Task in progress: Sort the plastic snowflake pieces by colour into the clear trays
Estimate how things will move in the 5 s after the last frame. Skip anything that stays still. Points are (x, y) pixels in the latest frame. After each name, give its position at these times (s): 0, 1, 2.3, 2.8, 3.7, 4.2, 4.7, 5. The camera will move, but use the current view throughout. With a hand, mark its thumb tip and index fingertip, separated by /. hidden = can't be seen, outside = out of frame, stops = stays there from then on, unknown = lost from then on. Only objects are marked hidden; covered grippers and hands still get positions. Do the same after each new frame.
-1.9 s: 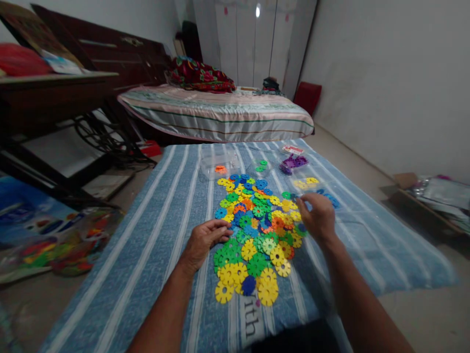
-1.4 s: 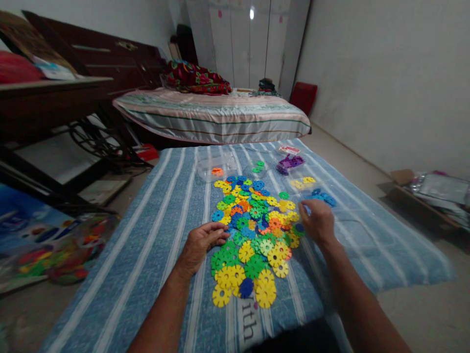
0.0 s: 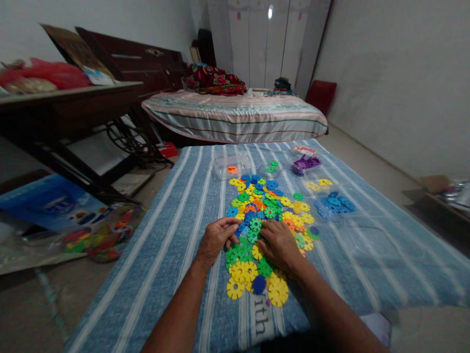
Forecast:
small blue snowflake piece: hidden hidden (252, 226) (322, 195) hidden hidden hidden hidden
right hand: (259, 241)/(259, 237) (253, 241)/(256, 245) (255, 226)/(254, 226) (315, 191)/(313, 192) (263, 227)/(263, 221) stops

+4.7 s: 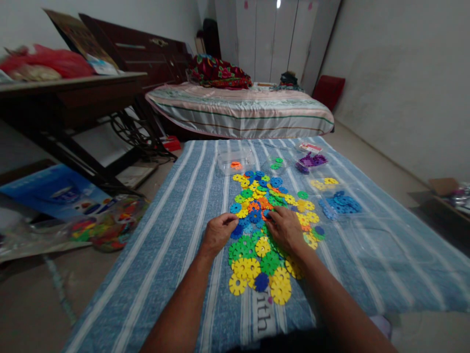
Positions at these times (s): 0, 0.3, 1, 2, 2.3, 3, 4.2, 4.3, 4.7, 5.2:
right hand: (268, 221)/(267, 218) (268, 221)/(267, 218) (269, 221)/(268, 218) (268, 219)/(269, 218) (254, 222)/(254, 214) (295, 203)/(292, 206) (272, 219)/(272, 224) (265, 222)/(265, 224) (244, 228)/(246, 222) (244, 227)/(248, 222)

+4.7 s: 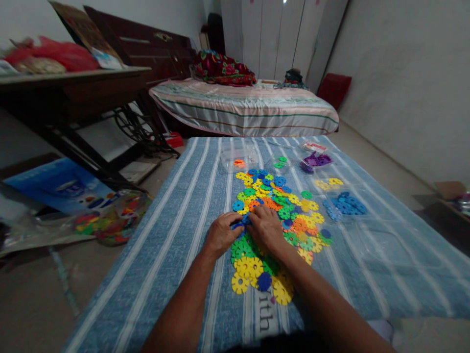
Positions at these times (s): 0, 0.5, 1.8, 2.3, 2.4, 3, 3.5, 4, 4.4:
small blue snowflake piece: hidden hidden hidden hidden hidden (250, 227) (325, 200) hidden hidden
dark blue snowflake piece: hidden hidden (238, 228) (236, 226) (236, 223) (243, 221) (235, 217) (236, 224) (239, 224)
right hand: (247, 226)/(249, 221) (247, 225)/(250, 220) (281, 212)/(278, 218) (257, 224)/(257, 231) (253, 226)/(253, 231) (250, 228)/(250, 229) (317, 196)/(316, 198) (282, 213)/(280, 220) (270, 220)/(269, 227)

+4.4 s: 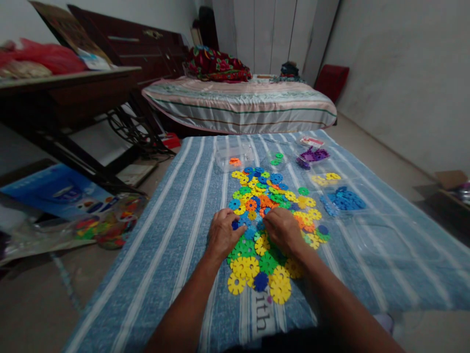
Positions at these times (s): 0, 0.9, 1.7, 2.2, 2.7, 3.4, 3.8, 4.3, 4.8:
left hand: (243, 226)/(241, 221) (244, 220)/(244, 221) (254, 219)/(255, 210) (247, 216)/(248, 215) (231, 212)/(233, 207) (234, 212)/(233, 206) stops
right hand: (266, 219)/(266, 226) (273, 214)/(270, 216) (276, 210)/(276, 212) (276, 213)/(276, 215) (276, 213)/(276, 215) (275, 213)/(275, 215) (276, 213)/(275, 214) (267, 225)/(267, 222) (255, 254)/(257, 241)

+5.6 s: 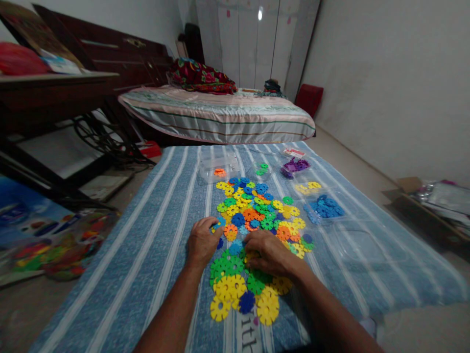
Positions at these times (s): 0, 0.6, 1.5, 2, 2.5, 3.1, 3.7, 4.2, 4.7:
bunch of mixed-colour snowflake pieces: (246, 286) (246, 286) (246, 286) (250, 287) (252, 273) (254, 259) (253, 259) (253, 259) (250, 254)
left hand: (221, 226)/(220, 223) (221, 226)/(220, 223) (227, 231)/(223, 226) (246, 338)/(245, 280) (280, 335)/(274, 281) (272, 265)/(269, 246) (291, 291)/(287, 257) (284, 279)/(286, 257) (282, 283)/(287, 258)
right hand: (247, 267)/(248, 259) (296, 183)/(295, 185) (265, 253)/(267, 244) (268, 252)/(268, 244) (274, 249)/(271, 243) (275, 249)/(273, 243) (280, 247)/(274, 247) (280, 245)/(273, 243) (278, 250)/(271, 246)

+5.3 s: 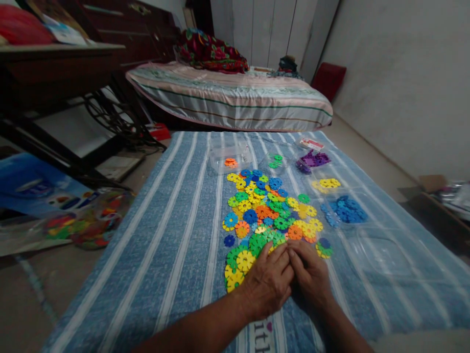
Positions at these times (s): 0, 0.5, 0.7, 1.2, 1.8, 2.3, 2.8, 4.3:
small blue snowflake piece: hidden hidden hidden hidden hidden hidden (270, 227) (335, 204)
left hand: (294, 286)/(301, 262) (295, 285)/(300, 262) (291, 274)/(297, 258) (270, 244)/(275, 245) (224, 207)/(227, 209) stops
right hand: (291, 253)/(284, 248) (291, 251)/(285, 248) (297, 250)/(291, 248) (295, 250)/(289, 250) (279, 254)/(279, 239) (282, 244)/(281, 233) (269, 228)/(269, 230) (326, 195)/(325, 194)

